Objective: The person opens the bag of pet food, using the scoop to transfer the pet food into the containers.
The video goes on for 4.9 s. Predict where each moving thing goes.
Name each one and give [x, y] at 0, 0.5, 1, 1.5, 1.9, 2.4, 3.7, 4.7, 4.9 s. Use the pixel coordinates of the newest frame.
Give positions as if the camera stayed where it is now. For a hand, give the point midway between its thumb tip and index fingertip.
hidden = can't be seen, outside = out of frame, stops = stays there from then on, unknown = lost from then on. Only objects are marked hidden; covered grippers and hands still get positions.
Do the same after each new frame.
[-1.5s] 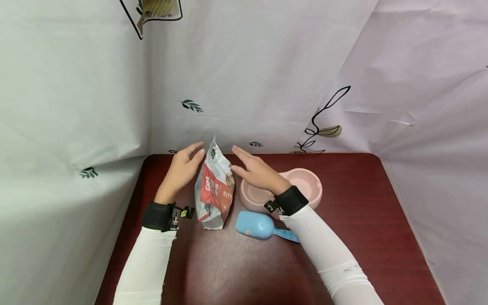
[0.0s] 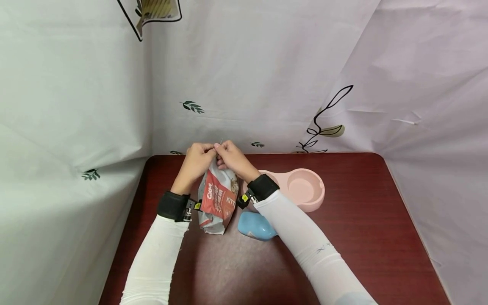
left hand: [218, 146] [218, 149] [216, 154] [213, 154] [213, 153] [212, 153] [212, 159] [201, 161] [197, 161]
right hand: [216, 149] [218, 152] [217, 155] [220, 157] [228, 159] [233, 157] [226, 160] [240, 164] [242, 163]

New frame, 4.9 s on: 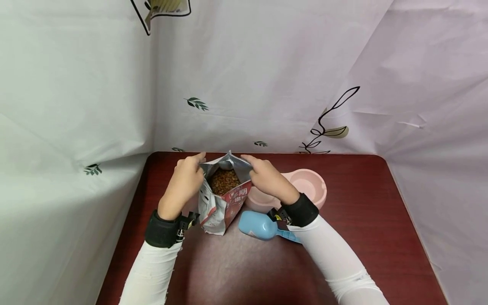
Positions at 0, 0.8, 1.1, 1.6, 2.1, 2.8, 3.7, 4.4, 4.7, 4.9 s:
white and red pet food bag: [223, 191] [224, 192] [222, 191] [204, 180] [204, 176] [206, 179] stops
blue plastic scoop: [265, 226] [265, 226] [265, 226] [265, 226] [265, 226] [265, 226] [265, 226] [267, 233] [266, 242] [265, 245]
left hand: [201, 159] [209, 161] [206, 159] [195, 151] [201, 151] [210, 160] stops
right hand: [246, 162] [247, 180] [245, 176] [226, 177] [224, 181] [234, 189] [290, 229] [288, 238] [286, 247] [285, 250]

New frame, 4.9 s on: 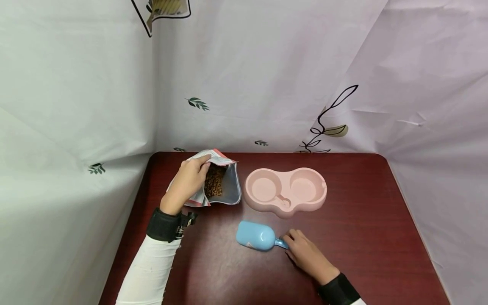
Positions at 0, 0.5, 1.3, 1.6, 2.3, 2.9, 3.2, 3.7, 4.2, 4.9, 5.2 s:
blue plastic scoop: [262, 238] [257, 244] [261, 241] [261, 241] [259, 238] [259, 208] [246, 191] [229, 181] [222, 184] stops
left hand: [210, 158] [211, 158] [211, 158] [211, 158] [210, 159] [211, 158] [212, 159] [215, 161] [218, 163] stops
right hand: [286, 248] [280, 252] [282, 250] [280, 255] [280, 253] [284, 237] [282, 220] [265, 198] [252, 194] [239, 193] [237, 195]

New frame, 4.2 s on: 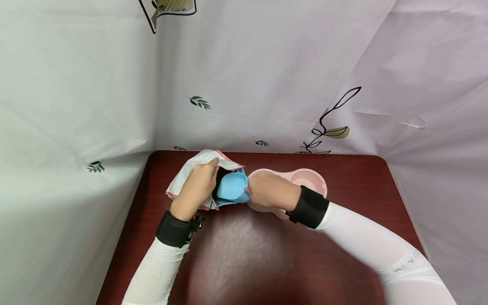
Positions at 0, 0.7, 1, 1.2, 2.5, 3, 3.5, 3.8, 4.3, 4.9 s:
blue plastic scoop: [236, 186] [231, 186] [230, 188] [229, 188] [232, 189] [235, 188] [266, 185] [284, 184] [286, 184] [289, 181]
right hand: [254, 195] [241, 193] [238, 195] [236, 196] [243, 199] [249, 199] [288, 198] [303, 195] [304, 193] [308, 190]

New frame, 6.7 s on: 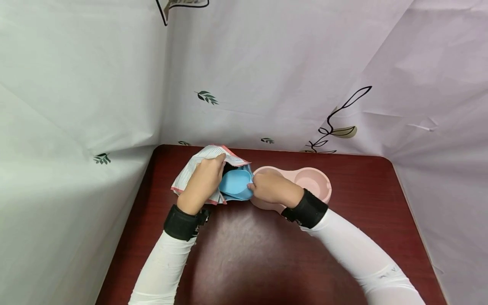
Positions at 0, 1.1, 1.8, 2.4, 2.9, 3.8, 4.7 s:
blue plastic scoop: [239, 183] [231, 181] [229, 181] [235, 181] [240, 184] [277, 182] [324, 187]
right hand: [255, 190] [237, 189] [233, 188] [244, 189] [253, 198] [297, 198] [343, 199]

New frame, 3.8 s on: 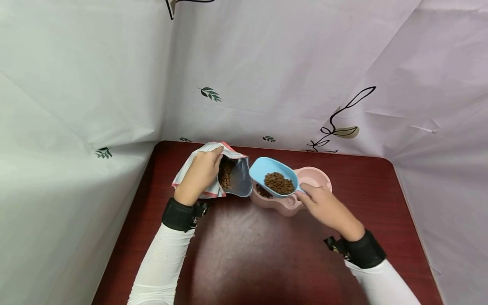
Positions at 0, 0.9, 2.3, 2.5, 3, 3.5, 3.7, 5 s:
blue plastic scoop: [279, 180] [326, 187] [335, 189] [336, 187] [338, 185] [339, 181] [338, 180] [351, 192]
right hand: [299, 197] [344, 198] [353, 197] [353, 196] [357, 197] [361, 193] [359, 195] [353, 208]

